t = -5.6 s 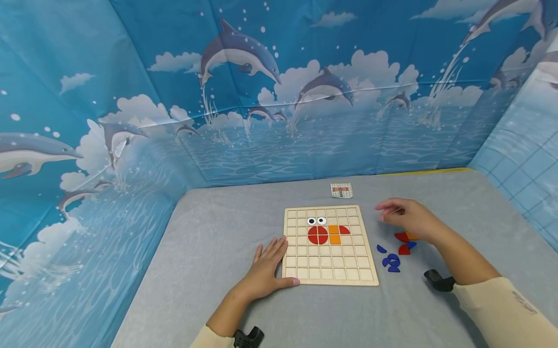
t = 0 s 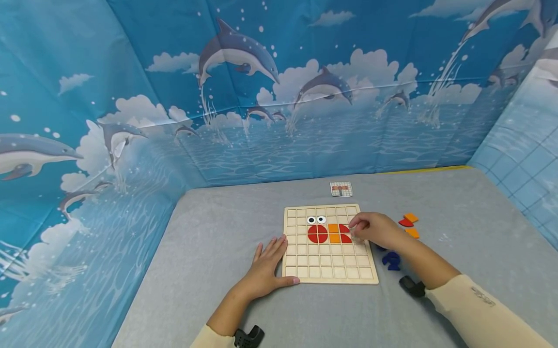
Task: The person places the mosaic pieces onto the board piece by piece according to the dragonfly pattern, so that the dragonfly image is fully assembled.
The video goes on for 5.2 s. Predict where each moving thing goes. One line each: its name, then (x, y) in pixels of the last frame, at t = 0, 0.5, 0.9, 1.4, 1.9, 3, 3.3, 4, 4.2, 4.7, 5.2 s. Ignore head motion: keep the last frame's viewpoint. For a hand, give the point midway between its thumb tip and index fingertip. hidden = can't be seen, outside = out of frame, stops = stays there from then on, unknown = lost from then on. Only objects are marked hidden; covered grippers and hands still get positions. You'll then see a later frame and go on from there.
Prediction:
orange square piece: (411, 217) (411, 217) (411, 217) (411, 217) (411, 217) (409, 219) (409, 219) (393, 212) (382, 213) (357, 212) (332, 216)
right hand: (359, 232) (380, 214) (396, 210) (410, 212) (417, 214) (418, 220) (419, 219) (401, 214) (391, 213) (367, 211) (342, 214)

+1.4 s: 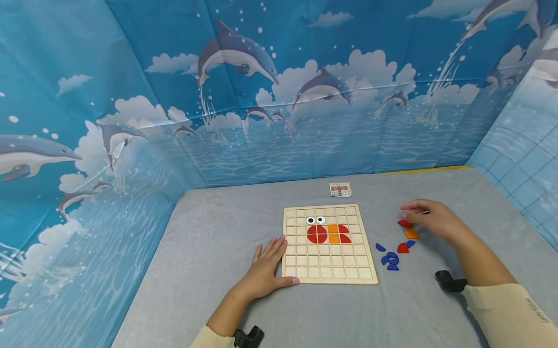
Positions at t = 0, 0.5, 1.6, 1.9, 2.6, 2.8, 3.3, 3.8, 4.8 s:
orange square piece: (410, 218) (410, 218) (408, 219) (408, 219) (392, 212) (381, 213) (356, 212) (331, 217) (303, 227)
right hand: (409, 212) (416, 214) (417, 220) (418, 219) (400, 214) (390, 213) (366, 211) (341, 214) (312, 224)

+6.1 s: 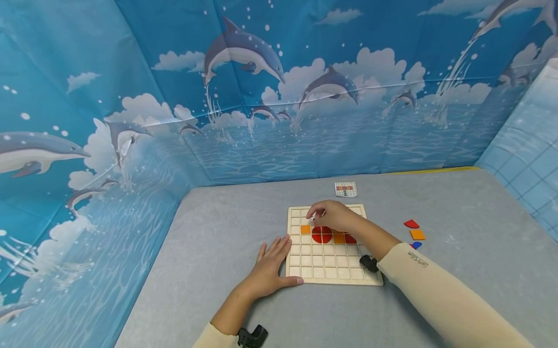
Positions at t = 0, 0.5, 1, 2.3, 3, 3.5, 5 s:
orange square piece: (418, 234) (418, 234) hidden (417, 235) (411, 230) (385, 227) (312, 236)
right hand: (318, 221) (342, 217) (375, 215) (424, 236) (419, 233) (393, 229) (322, 239)

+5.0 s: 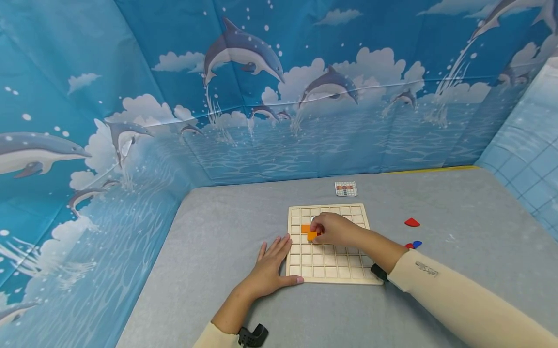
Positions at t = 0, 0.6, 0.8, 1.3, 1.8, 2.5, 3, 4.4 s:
right hand: (322, 238) (316, 239) (315, 240) (316, 240) (322, 237) (348, 217) (385, 211) (418, 222)

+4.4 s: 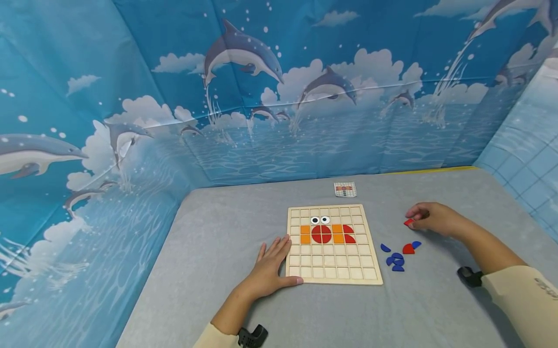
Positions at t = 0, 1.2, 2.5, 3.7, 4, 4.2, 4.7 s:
red quarter-circle piece: (409, 222) (393, 214) (319, 219) (294, 229) stops
right hand: (416, 222) (398, 217) (328, 218) (304, 227) stops

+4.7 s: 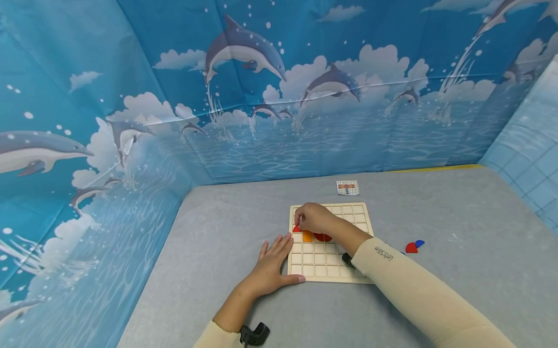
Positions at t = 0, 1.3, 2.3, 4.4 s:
right hand: (308, 227) (354, 196) (396, 226) (413, 247)

